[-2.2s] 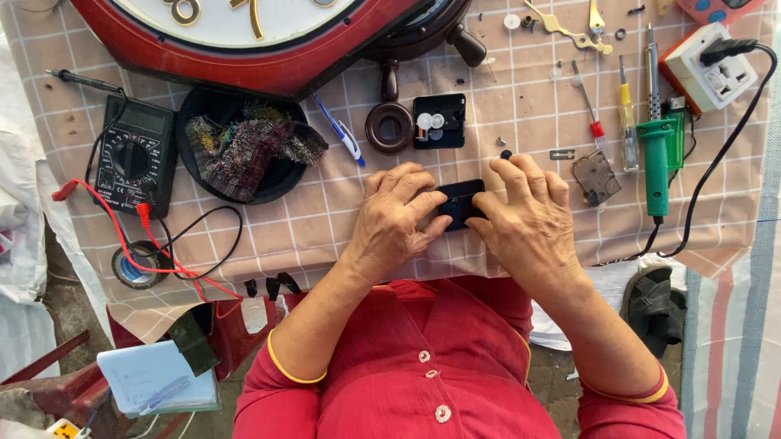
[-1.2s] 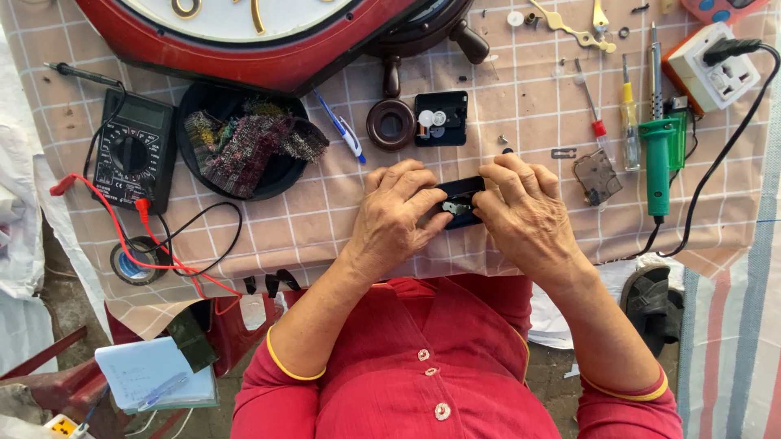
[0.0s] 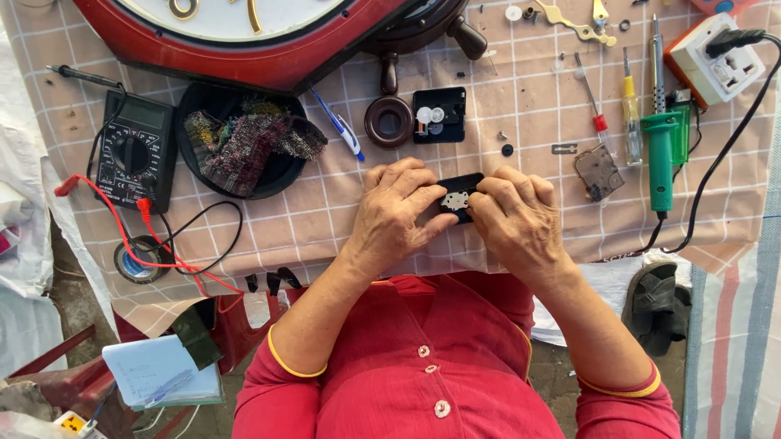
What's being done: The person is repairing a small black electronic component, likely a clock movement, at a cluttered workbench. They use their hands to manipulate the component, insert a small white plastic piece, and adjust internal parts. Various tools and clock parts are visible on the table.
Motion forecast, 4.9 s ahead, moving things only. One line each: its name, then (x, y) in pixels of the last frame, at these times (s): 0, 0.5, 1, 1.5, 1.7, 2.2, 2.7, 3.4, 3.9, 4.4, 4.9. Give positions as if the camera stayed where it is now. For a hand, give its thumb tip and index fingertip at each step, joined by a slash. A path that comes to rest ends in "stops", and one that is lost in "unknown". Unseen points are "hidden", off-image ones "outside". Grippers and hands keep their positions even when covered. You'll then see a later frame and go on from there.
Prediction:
left hand: (459, 213)/(444, 192) (454, 210)/(443, 195) (449, 203)/(443, 202) (450, 227)/(451, 221) (453, 216)/(443, 191) (462, 223)/(444, 185) (461, 221)/(447, 196) (462, 219)/(447, 190) (464, 220)/(446, 187) (451, 204)/(448, 185) (452, 189)/(451, 187)
right hand: (472, 196)/(474, 201) (466, 206)/(469, 189) (465, 207)/(470, 198) (462, 228)/(467, 200) (468, 208)/(479, 186) (459, 202)/(464, 187) (460, 199)/(465, 187) (459, 202)/(467, 185) (481, 200)/(483, 189) (497, 196)/(493, 186) (478, 211)/(478, 199)

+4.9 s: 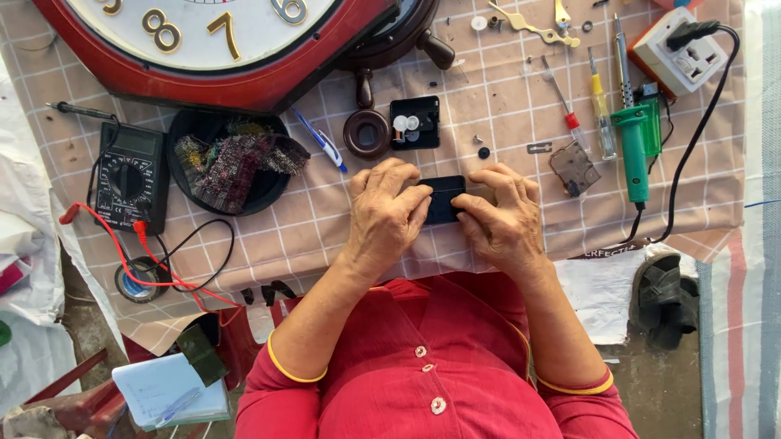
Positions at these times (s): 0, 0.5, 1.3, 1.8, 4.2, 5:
left hand: (431, 193)/(430, 191) (445, 210)/(436, 189) (440, 211)/(433, 193) (441, 209)/(436, 187) (427, 217)/(415, 193) (435, 214)/(421, 191)
right hand: (457, 213)/(457, 201) (459, 210)/(458, 197) (459, 208)/(458, 195) (458, 208)/(458, 194) outside unknown

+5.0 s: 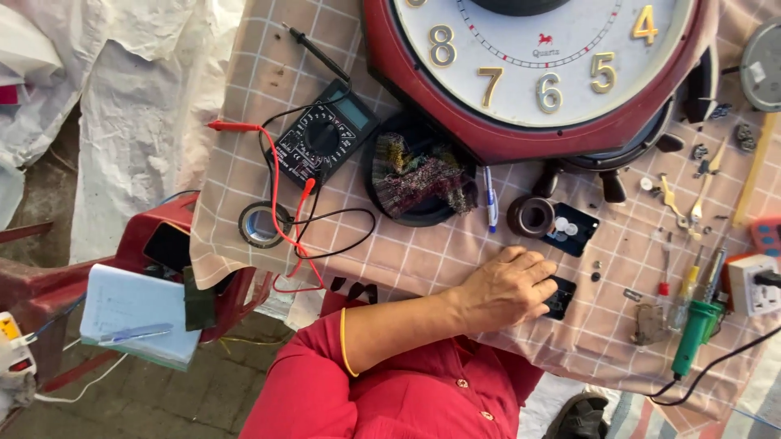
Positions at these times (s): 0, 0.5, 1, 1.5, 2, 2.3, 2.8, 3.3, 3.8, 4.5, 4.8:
black clock movement casing: (555, 296) (555, 296) (560, 296) (566, 298) (574, 300) stops
left hand: (543, 306)/(549, 285) (546, 307)/(551, 284) (554, 308)/(560, 285) (556, 309)/(565, 286) (569, 306)/(565, 286) (568, 297)/(563, 288) (568, 314)/(573, 288) (568, 321)/(570, 299) (571, 320)/(576, 300) (565, 323)/(580, 299) (560, 322)/(572, 280)

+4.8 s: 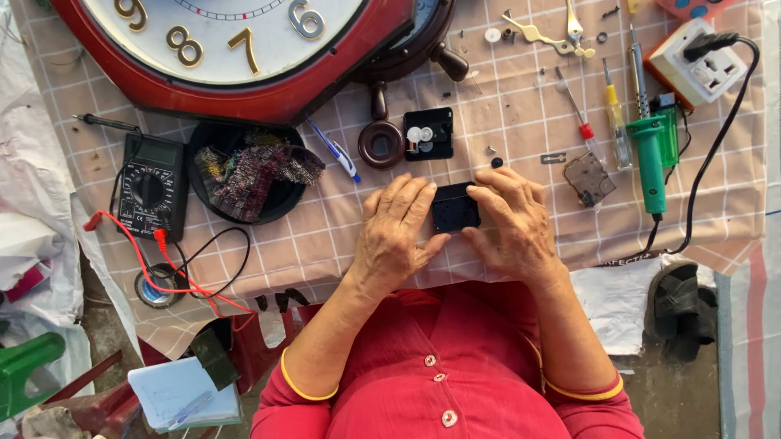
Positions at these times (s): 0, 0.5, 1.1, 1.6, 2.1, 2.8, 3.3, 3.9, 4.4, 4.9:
black clock movement casing: (455, 207) (455, 207) (444, 205) (455, 222) (425, 212) (456, 217) (435, 207) (440, 206) (468, 217) (462, 211)
left hand: (452, 232)/(435, 186) (449, 233)/(443, 186) (443, 237)/(437, 204) (454, 247)/(455, 227) (409, 234)/(412, 208) (457, 248)/(452, 216) (402, 217)/(427, 206) (403, 210)/(438, 206) (472, 248)/(466, 218) (465, 237)/(459, 212)
right hand: (460, 226)/(468, 187) (503, 214)/(508, 188) (526, 203)/(516, 192) (522, 207)/(509, 203) (522, 205)/(508, 204) (518, 206)/(506, 205) (515, 205)/(503, 205) (515, 206)/(503, 205) (511, 206)/(500, 204) (519, 208)/(506, 207)

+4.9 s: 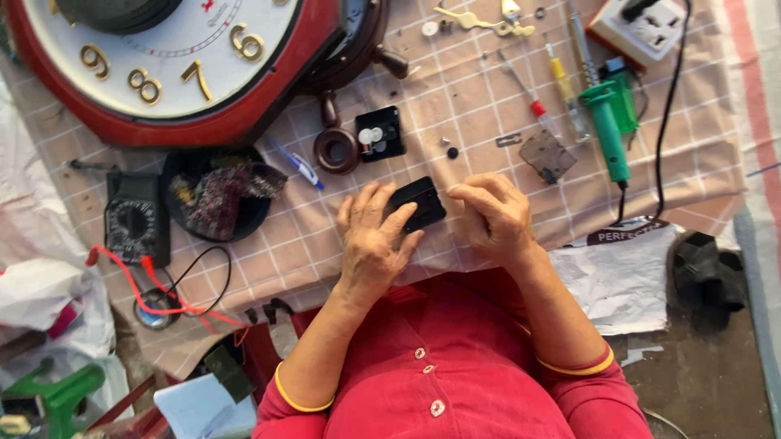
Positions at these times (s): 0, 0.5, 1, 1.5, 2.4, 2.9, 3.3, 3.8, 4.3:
black clock movement casing: (417, 205) (417, 208) (414, 212) (417, 210) (384, 207) (368, 213) (398, 229) (406, 232) (395, 223)
translucent gray plastic cover: (547, 156) (547, 156) hidden hidden (578, 148) (530, 142) stops
left hand: (424, 229)/(414, 206) (425, 233)/(414, 210) (421, 235)/(409, 213) (421, 233)/(409, 210) (393, 236)/(375, 213) (379, 239)/(360, 218) (405, 257)/(385, 233) (414, 260)/(397, 233) (365, 231)/(385, 217)
right hand: (465, 194)/(452, 195) (541, 156)/(531, 145) (463, 102)/(449, 96) (424, 84)/(414, 71) (560, 161)/(582, 127) (593, 171)/(586, 150) (553, 203)/(550, 202) (460, 229)/(468, 231) (450, 234)/(455, 232)

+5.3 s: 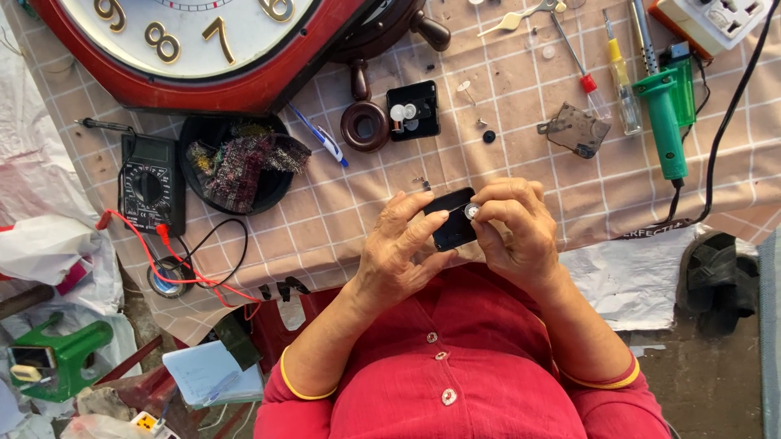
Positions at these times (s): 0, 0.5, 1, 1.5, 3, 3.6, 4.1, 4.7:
black clock movement casing: (453, 219) (445, 201) (452, 198) (451, 200) (440, 206) (429, 205) stops
small white plastic gear: (472, 211) (490, 189) (491, 192) (488, 193) (460, 223) (433, 224) (436, 223) (444, 215)
left hand: (461, 251)/(447, 212) (449, 229)/(439, 194) (454, 215)/(461, 193) (460, 209)/(460, 195) (420, 218)/(416, 198) (426, 228)/(424, 208) (423, 221)/(423, 204) (423, 220)/(426, 207)
right hand: (472, 217)/(477, 219) (487, 191)/(497, 196) (492, 199)/(497, 199) (489, 201)/(492, 201) (463, 228)/(465, 222) (435, 233)/(434, 230) (438, 228)/(439, 230) (451, 219)/(449, 208)

